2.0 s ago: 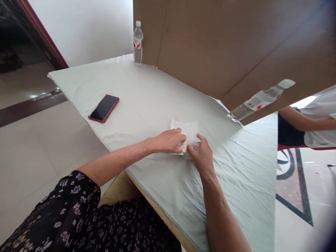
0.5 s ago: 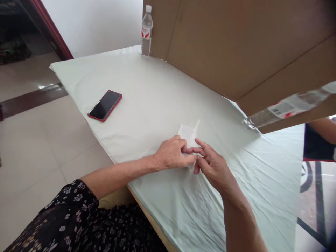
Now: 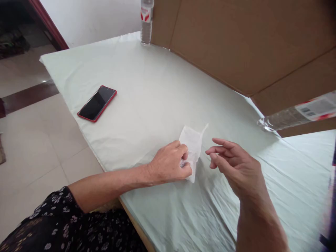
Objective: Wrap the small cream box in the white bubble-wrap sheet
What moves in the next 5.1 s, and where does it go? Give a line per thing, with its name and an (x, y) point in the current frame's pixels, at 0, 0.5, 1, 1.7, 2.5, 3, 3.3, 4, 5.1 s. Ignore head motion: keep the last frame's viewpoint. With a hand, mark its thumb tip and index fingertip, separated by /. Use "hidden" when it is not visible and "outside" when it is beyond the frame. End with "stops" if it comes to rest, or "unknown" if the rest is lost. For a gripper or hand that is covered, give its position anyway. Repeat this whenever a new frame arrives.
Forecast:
left hand: (184, 164)/(183, 160) (187, 164)/(190, 153) (185, 164)/(192, 150) (186, 165)/(195, 151) (186, 165)/(191, 159) (186, 162)/(191, 154) (186, 161)/(188, 154) (186, 161)/(188, 152) (187, 157)/(190, 143)
right hand: (210, 152)/(211, 140) (198, 156)/(196, 149) (204, 148)/(205, 146) (196, 136)/(200, 142) (197, 138)/(196, 136) (201, 135)/(197, 132) (201, 136)/(196, 132) (202, 137)/(196, 133) (202, 145)/(196, 141)

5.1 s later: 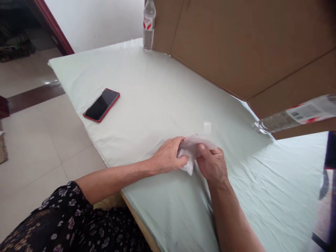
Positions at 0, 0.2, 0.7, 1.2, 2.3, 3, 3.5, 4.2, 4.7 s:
white bubble-wrap sheet: (192, 150) (190, 159) (187, 165) (181, 168) (188, 154) (188, 157) (187, 159) (186, 159) (183, 160)
left hand: (186, 156)/(189, 143) (188, 156)/(187, 149) (187, 159)/(186, 155) (177, 168)/(188, 160) (181, 164)/(186, 159) (181, 168)/(190, 154) (178, 169)/(193, 156) (180, 166)/(191, 157) (179, 164)/(188, 155)
right hand: (200, 145)/(195, 141) (194, 158)/(190, 152) (190, 170)/(185, 159) (186, 175)/(182, 161) (188, 162)/(194, 147) (183, 166)/(193, 152) (181, 166)/(185, 156) (188, 165)/(199, 149) (194, 163)/(197, 150)

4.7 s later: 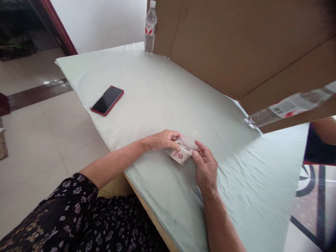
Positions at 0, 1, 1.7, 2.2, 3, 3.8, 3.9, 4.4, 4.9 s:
small cream box: (181, 155) (180, 150) (181, 151) (183, 149) (183, 147) stops
left hand: (179, 151)/(187, 144) (183, 142)/(185, 145) (182, 144)/(186, 145) (184, 136)/(185, 140) (178, 152)/(190, 133) (175, 153)/(190, 132) (176, 152)/(190, 131) (173, 133)/(180, 121) (168, 136)/(167, 125)
right hand: (192, 151)/(195, 141) (189, 143)/(189, 141) (182, 159)/(197, 136) (182, 155)/(189, 143) (183, 155)/(193, 140) (182, 156)/(191, 140) (182, 156)/(191, 141) (185, 157)/(192, 140) (232, 167)/(240, 162)

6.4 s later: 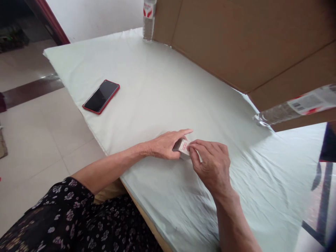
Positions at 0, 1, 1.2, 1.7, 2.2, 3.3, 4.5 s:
white bubble-wrap sheet: (183, 147) (187, 154) (186, 145) (192, 138) (196, 137) (188, 141) (182, 141)
small cream box: (183, 147) (171, 164) (173, 156) (180, 151) (183, 145) (245, 169) (245, 169)
left hand: (177, 154)/(195, 131) (189, 151)/(192, 148) (186, 143)/(190, 136) (181, 132)/(183, 128) (171, 131)/(171, 133) (170, 132)/(166, 137) (167, 146)/(178, 129)
right hand: (193, 147)/(189, 148) (238, 137)/(234, 135) (216, 141)/(215, 144) (205, 142)/(202, 145) (210, 141)/(210, 143) (184, 188)/(175, 178) (183, 161)/(193, 143)

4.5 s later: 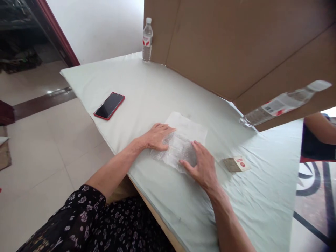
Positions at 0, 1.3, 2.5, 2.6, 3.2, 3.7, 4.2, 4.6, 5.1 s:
small cream box: (237, 165) (237, 165) (237, 165) (237, 165) (230, 161) (181, 148) stops
right hand: (181, 158)/(189, 142) (184, 167)/(196, 149) (192, 163)/(197, 154) (192, 163)/(196, 155) (223, 157)/(232, 151) (179, 153)/(185, 139) (179, 153)/(184, 141) (179, 152)/(183, 141) (267, 145)/(265, 130)

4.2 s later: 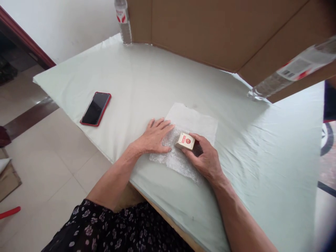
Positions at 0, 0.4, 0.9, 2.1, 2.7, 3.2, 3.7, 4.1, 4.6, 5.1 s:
white bubble-wrap sheet: (186, 141) (186, 141) (186, 141) (188, 137) (189, 129) (188, 130) (187, 131) (188, 131) (187, 129) (184, 128)
left hand: (168, 148)/(173, 127) (168, 148)/(174, 127) (168, 147)/(173, 127) (180, 153)/(183, 141) (183, 138)/(181, 140) (185, 137)/(181, 140) (184, 138)/(180, 141) (184, 138)/(182, 141) (169, 137)/(174, 130) (164, 133)/(157, 127)
right hand: (184, 148)/(187, 134) (183, 147)/(186, 134) (305, 130)/(298, 108) (190, 166)/(186, 168) (191, 146)/(195, 141) (193, 143)/(196, 146) (195, 141)/(195, 143) (196, 143)/(193, 143) (182, 148)/(178, 142) (181, 147)/(178, 143)

